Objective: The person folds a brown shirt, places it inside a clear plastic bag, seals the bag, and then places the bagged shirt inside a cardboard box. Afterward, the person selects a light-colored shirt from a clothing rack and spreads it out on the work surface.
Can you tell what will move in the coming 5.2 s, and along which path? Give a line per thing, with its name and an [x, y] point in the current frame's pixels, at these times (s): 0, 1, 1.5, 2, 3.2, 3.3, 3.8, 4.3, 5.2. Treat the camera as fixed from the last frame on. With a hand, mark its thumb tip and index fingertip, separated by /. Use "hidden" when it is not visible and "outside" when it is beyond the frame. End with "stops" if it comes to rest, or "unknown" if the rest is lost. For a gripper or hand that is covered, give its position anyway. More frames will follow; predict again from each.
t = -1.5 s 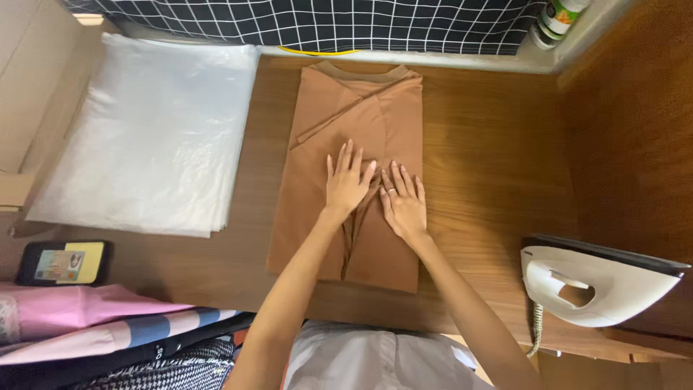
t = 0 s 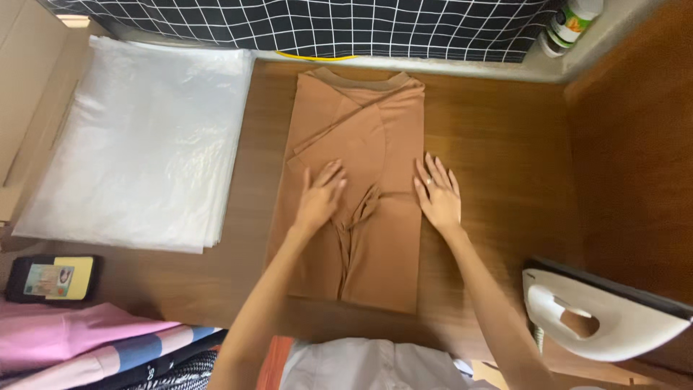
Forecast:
brown shirt: [351, 184] [357, 194] [356, 180] [360, 159] [364, 150] [365, 153] [365, 149] [359, 139] [359, 152]
left hand: [345, 184]/[346, 172] [297, 251]/[282, 275] [285, 151]/[290, 153] [303, 94]/[308, 103] [310, 75]/[307, 77] [311, 77]/[307, 84] [303, 86]/[301, 88] [350, 151]/[350, 129] [291, 179]/[289, 181]
right hand: [416, 183]/[416, 160] [417, 256]/[417, 260] [434, 158]/[429, 159] [420, 113]/[415, 110] [429, 100]/[442, 105] [424, 100]/[439, 106] [429, 101]/[432, 101] [349, 150]/[349, 132] [416, 178]/[431, 165]

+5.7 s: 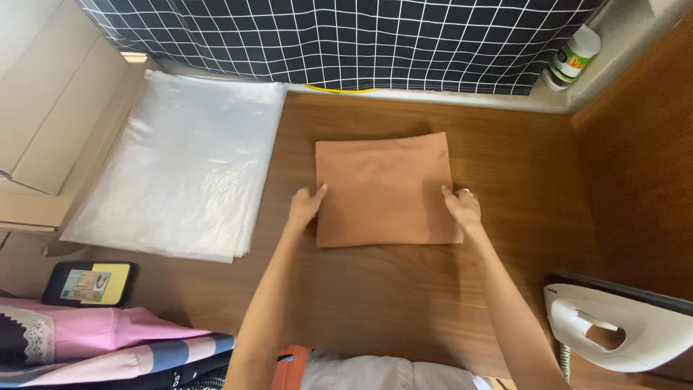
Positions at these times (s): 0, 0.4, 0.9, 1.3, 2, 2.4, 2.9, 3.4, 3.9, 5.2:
brown shirt: [386, 192] [387, 201] [388, 200] [390, 202] [393, 194] [479, 188] [502, 190] stops
clear plastic zip bag: [186, 166] [186, 166] [186, 166] [186, 166] [186, 166] [188, 168] [269, 156] [319, 184] [292, 196] [302, 197]
left hand: [327, 187]/[315, 194] [326, 196]/[317, 189] [376, 175]/[371, 159] [329, 171]/[316, 156] [245, 198]/[230, 191] [223, 198]/[223, 195] [272, 166]/[279, 172] [304, 191]/[295, 202] [380, 191]/[363, 193] [368, 200]/[374, 191]
right hand: [443, 186]/[453, 196] [449, 197]/[468, 189] [396, 171]/[404, 152] [452, 174]/[462, 159] [346, 210]/[347, 189] [439, 161]/[461, 152] [471, 163]/[473, 155] [414, 172]/[405, 177] [369, 203]/[366, 191] [429, 181]/[439, 169]

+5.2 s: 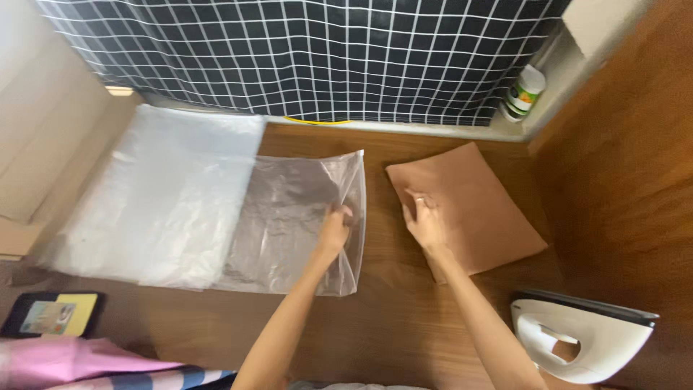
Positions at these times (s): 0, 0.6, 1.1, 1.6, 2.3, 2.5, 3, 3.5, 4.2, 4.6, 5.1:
brown shirt: [465, 210] [463, 203] [447, 216] [433, 212] [421, 211] [424, 211] [407, 215] [383, 231] [378, 236] [378, 258] [344, 356]
clear plastic zip bag: [279, 222] [292, 194] [295, 193] [294, 204] [292, 207] [292, 208] [287, 209] [277, 213] [282, 214] [279, 217] [304, 241]
left hand: [343, 224]/[349, 215] [368, 200]/[365, 184] [372, 203]/[365, 182] [372, 223]/[367, 201] [369, 276]/[363, 270] [372, 274]/[367, 269] [358, 270]/[362, 268] [345, 275]/[347, 270] [377, 229]/[373, 217] [380, 233]/[379, 229] [360, 327]/[364, 322]
right hand: [399, 204]/[407, 193] [417, 228]/[428, 200] [403, 245]/[412, 216] [381, 230]/[391, 205] [444, 253]/[471, 256] [437, 256]/[450, 266] [381, 245]/[382, 246] [342, 256]/[337, 254] [417, 270]/[406, 266] [438, 312]/[430, 304] [374, 352]/[380, 341]

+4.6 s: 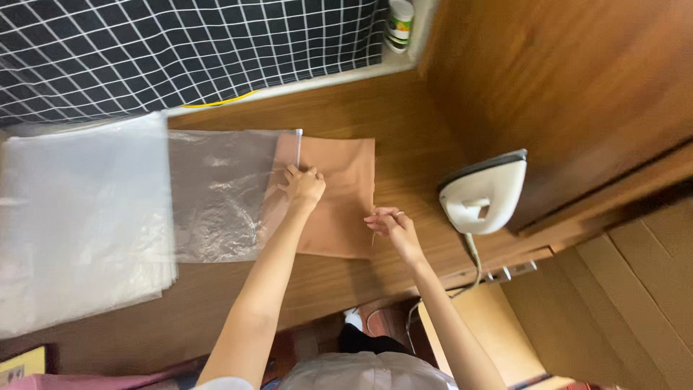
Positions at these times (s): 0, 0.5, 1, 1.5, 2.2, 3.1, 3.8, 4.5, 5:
brown shirt: [322, 196] [320, 285] [302, 294] [309, 292] [317, 285] [307, 233] [300, 219] [298, 222] [297, 205]
clear plastic zip bag: [217, 196] [250, 202] [256, 204] [263, 192] [277, 183] [283, 156] [280, 152] stops
left hand: [316, 175]/[316, 174] [325, 255]/[328, 251] [319, 285]/[322, 278] [322, 277]/[318, 259] [335, 240]/[318, 224] [318, 182]/[301, 172] [295, 214]/[285, 193] [219, 237]/[221, 243] [226, 249]/[214, 242]
right hand: [383, 213]/[375, 212] [343, 267]/[346, 258] [349, 266]/[350, 258] [364, 221]/[367, 223] [376, 227]/[374, 229] [374, 204]/[373, 207] [307, 224]/[297, 219] [270, 222]/[259, 215] [271, 192]/[268, 172]

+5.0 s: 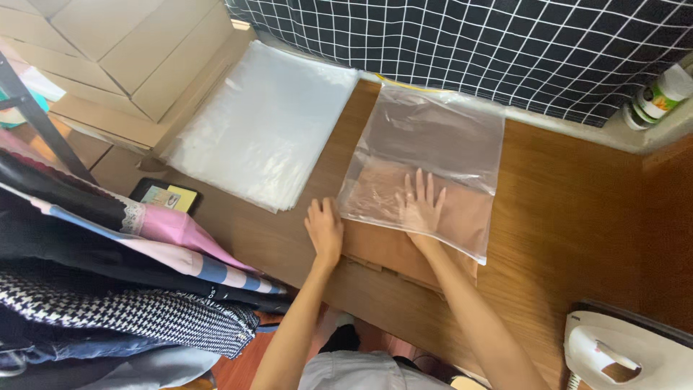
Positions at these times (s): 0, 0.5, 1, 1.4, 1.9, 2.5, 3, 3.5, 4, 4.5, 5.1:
brown shirt: [412, 220] [418, 224] [422, 218] [427, 199] [439, 171] [433, 159] [414, 164] [407, 219] [394, 269] [419, 238] [459, 179]
clear plastic zip bag: [427, 168] [430, 165] [430, 161] [434, 158] [443, 151] [432, 155] [429, 160] [419, 185] [407, 223] [422, 222] [443, 205]
left hand: [335, 219]/[331, 208] [423, 238]/[425, 228] [449, 227]/[437, 198] [448, 196]/[440, 175] [458, 166]/[448, 144] [446, 201]/[450, 184] [412, 219]/[405, 176] [390, 260]/[370, 212] [383, 301]/[382, 272] [407, 264]/[412, 245] [445, 211]/[449, 196]
right hand: [398, 196]/[407, 177] [436, 246]/[435, 246] [483, 241]/[480, 254] [490, 239]/[487, 252] [496, 234]/[495, 246] [487, 234]/[493, 238] [483, 238]/[490, 242] [470, 275]/[480, 281] [462, 322]/[472, 326] [464, 327]/[475, 334] [483, 314]/[494, 318]

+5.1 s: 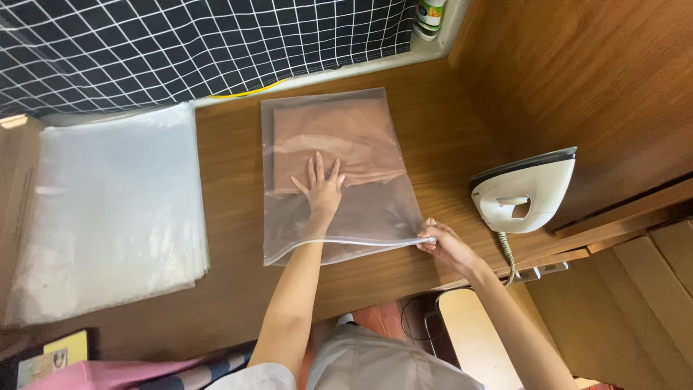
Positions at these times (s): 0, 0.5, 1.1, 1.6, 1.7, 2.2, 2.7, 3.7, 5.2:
brown shirt: [335, 144] [334, 135] [344, 156] stops
clear plastic zip bag: [337, 173] [341, 171] [343, 189] [348, 197] [348, 197] [345, 194] [346, 197] [342, 197] [339, 194]
left hand: [343, 177]/[338, 163] [350, 166]/[338, 153] [387, 251]/[397, 259] [431, 258]/[429, 259] [427, 255]/[425, 259] [437, 257]/[437, 265] [438, 261]/[434, 269] [435, 261]/[432, 271] [415, 260]/[415, 265]
right hand: [418, 235]/[427, 231] [424, 231]/[431, 235] [425, 244]/[433, 255] [429, 247]/[437, 260] [431, 249]/[440, 261] [429, 253]/[431, 260] [428, 259]/[439, 269] [422, 255]/[424, 269] [418, 259]/[417, 271]

